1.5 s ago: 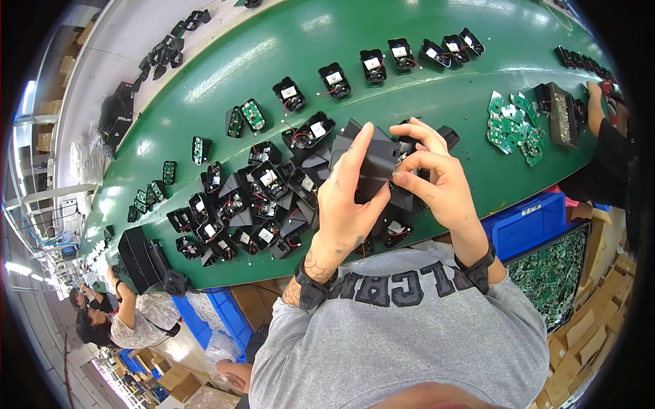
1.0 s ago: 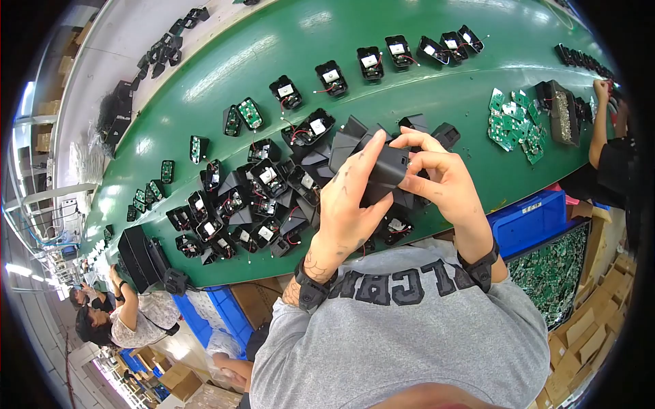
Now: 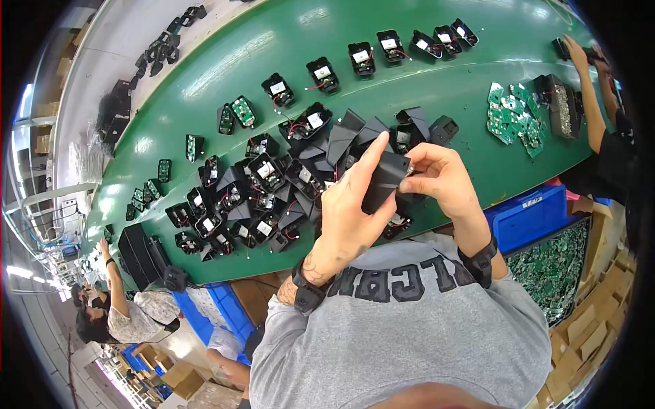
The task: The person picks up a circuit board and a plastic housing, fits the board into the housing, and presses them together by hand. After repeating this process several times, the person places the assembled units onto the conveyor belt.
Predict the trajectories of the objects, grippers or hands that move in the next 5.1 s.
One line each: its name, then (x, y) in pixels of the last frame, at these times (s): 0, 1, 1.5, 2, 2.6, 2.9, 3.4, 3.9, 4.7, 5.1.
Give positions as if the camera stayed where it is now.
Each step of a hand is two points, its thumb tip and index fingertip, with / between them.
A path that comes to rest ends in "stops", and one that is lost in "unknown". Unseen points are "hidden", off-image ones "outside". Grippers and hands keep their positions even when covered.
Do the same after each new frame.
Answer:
black plastic housing: (386, 176) (381, 175) (378, 162) (385, 158) (392, 166) (392, 161) (179, 139) (193, 131) (194, 140) (194, 140)
green circuit board: (410, 169) (408, 169) (391, 168) (388, 162) (393, 169) (391, 169) (179, 133) (193, 129) (192, 138) (192, 138)
black plastic housing: (277, 91) (277, 91) (277, 91) (277, 91) (277, 91) (277, 91) (277, 91) (277, 91) (264, 99) (386, 146)
green circuit board: hidden hidden hidden hidden hidden hidden hidden (479, 80) (422, 127) (407, 174)
left hand: (386, 190)/(378, 133) (396, 197)/(382, 138) (382, 172)/(371, 124) (396, 180)/(367, 122) (395, 183)/(373, 126) (380, 176)/(368, 126) (184, 131)/(177, 122) (190, 127)/(186, 128) (265, 88)/(255, 81) (349, 128)/(358, 113)
right hand: (402, 188)/(403, 166) (415, 174)/(417, 164) (401, 172)/(406, 163) (401, 171)/(405, 138) (399, 171)/(390, 139) (391, 172)/(384, 138) (495, 97)/(509, 99) (487, 89)/(487, 84) (433, 139)/(432, 102) (414, 171)/(425, 148)

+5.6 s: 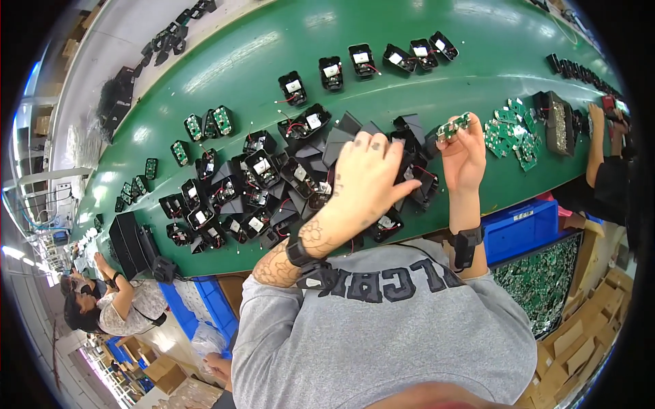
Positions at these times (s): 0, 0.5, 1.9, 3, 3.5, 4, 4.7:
black plastic housing: (293, 88) (293, 91) (380, 158) (377, 151) (383, 159) stops
green circuit board: (453, 127) (470, 139) (394, 169) (387, 149) (400, 164) (403, 167) (403, 173)
left hand: (411, 177)/(397, 143) (303, 87)/(291, 76) (391, 163)/(381, 122) (385, 161)/(371, 119) (385, 180)/(395, 140) (384, 184)/(401, 148) (388, 173)/(396, 133)
right hand: (461, 134)/(464, 115) (476, 145)/(481, 126) (407, 168)/(404, 143) (411, 166)/(411, 161) (402, 180)/(403, 179) (400, 178)/(406, 162) (416, 167)/(414, 165)

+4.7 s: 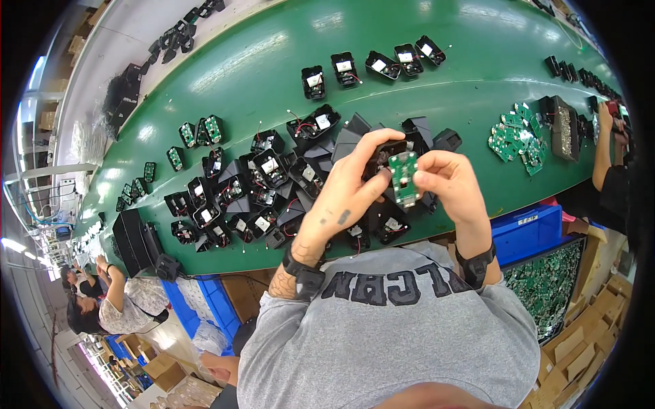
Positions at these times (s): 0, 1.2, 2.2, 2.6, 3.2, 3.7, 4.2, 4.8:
black plastic housing: (387, 167) (417, 166) (263, 89) (261, 96) stops
green circuit board: (404, 178) (409, 177) (264, 86) (264, 88) (264, 94) stops
black plastic housing: (313, 83) (313, 83) (313, 83) (297, 94) (354, 144) (368, 151) (372, 150) (376, 154)
green circuit board: hidden hidden (497, 134) (469, 120) (393, 145) (398, 153) (399, 170) (398, 160)
left hand: (389, 177)/(397, 137) (399, 185)/(400, 134) (269, 90)/(259, 74) (311, 88)/(302, 73) (358, 143)/(357, 120) (366, 151)/(368, 127) (368, 149)/(371, 127) (372, 152)/(373, 128)
right hand: (418, 171)/(416, 170) (406, 181)/(404, 141) (499, 141)/(506, 136) (474, 130)/(477, 117) (403, 142)/(394, 147) (406, 148)/(398, 154) (405, 163)/(400, 168) (406, 156)/(401, 163)

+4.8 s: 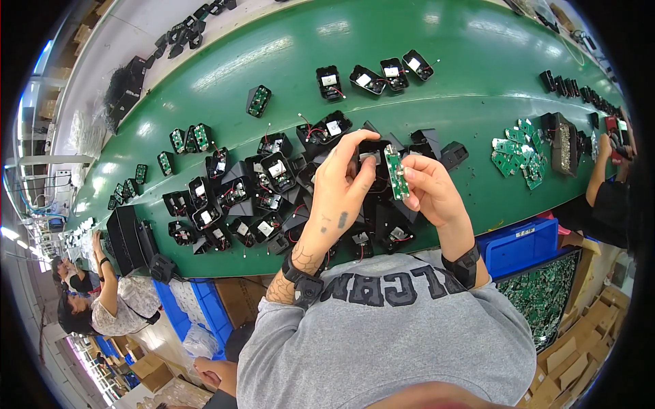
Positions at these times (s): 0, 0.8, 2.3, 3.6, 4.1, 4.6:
black plastic housing: (375, 166) (375, 158) (396, 158) (407, 158) (403, 149) (403, 152)
green circuit board: (396, 172) (389, 181) (406, 159) (414, 158) (413, 146) (417, 147)
left hand: (370, 163)/(372, 138) (373, 157)/(371, 134) (408, 166)/(388, 135) (421, 170)/(405, 136) (421, 163)/(398, 127) (415, 160)/(398, 125)
right hand: (405, 168)/(399, 175) (400, 178)/(395, 182) (422, 146)/(421, 143) (425, 142)/(420, 135) (432, 151)/(432, 135) (426, 165)/(422, 159)

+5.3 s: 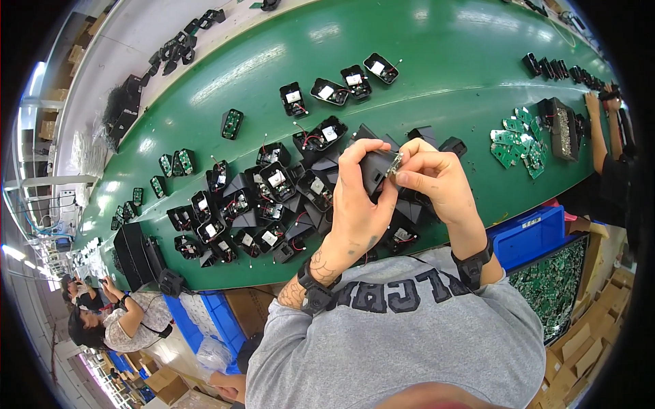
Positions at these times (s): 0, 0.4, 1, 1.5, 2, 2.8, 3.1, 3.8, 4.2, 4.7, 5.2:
black plastic housing: (376, 172) (385, 174) (389, 166) (397, 168) (410, 166) (415, 91) (443, 75) (429, 73) stops
green circuit board: (395, 165) (404, 160) (413, 167) (409, 170) (412, 166) (415, 90) (443, 75) (429, 72) stops
black plastic housing: (293, 99) (293, 99) (293, 99) (293, 99) (293, 99) (293, 99) (295, 102) (367, 170) (389, 171) (400, 178) (415, 187)
green circuit board: hidden hidden hidden hidden hidden hidden hidden (508, 143) (468, 175) (440, 210) (435, 198)
left hand: (390, 177)/(374, 143) (391, 179)/(382, 146) (415, 184)/(393, 139) (400, 173)/(397, 136) (418, 188)/(401, 134) (331, 97)/(317, 72) (294, 100)/(279, 90) (358, 167)/(359, 139) (391, 175)/(375, 134) (401, 177)/(389, 141) (422, 196)/(409, 152)
right hand: (398, 179)/(398, 176) (399, 178)/(400, 176) (419, 167)/(421, 156) (415, 164)/(418, 156) (419, 167)/(429, 151) (413, 92)/(406, 75) (436, 66)/(442, 54) (510, 144)/(512, 132) (478, 166)/(473, 167) (439, 216)/(445, 206) (433, 204)/(432, 181)

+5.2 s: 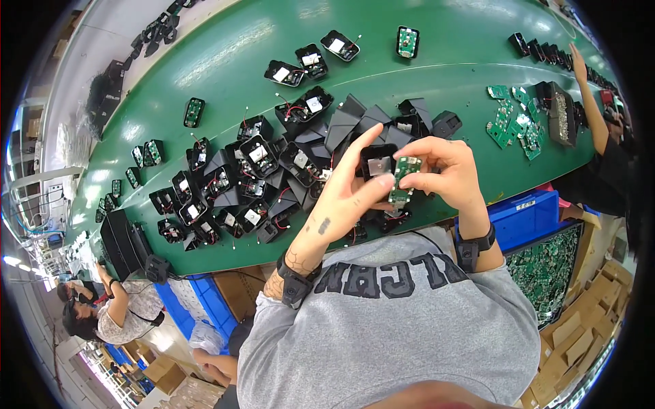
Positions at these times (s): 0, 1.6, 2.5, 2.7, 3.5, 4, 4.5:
black plastic housing: (380, 170) (365, 161) (362, 151) (358, 154) (361, 157) (363, 167) (362, 174)
green circuit board: (404, 180) (389, 157) (381, 140) (380, 141) (385, 144) (391, 143) (387, 149)
left hand: (389, 178)/(377, 128) (391, 178)/(358, 117) (381, 163)/(354, 117) (380, 165)/(352, 122) (374, 159)/(349, 131) (378, 166)/(365, 144) (374, 174)/(368, 153)
right hand: (402, 186)/(402, 161) (425, 144)/(430, 136) (396, 163)/(398, 157) (393, 155)/(389, 142) (388, 160)/(385, 155) (393, 155)/(386, 160) (387, 161)/(383, 157)

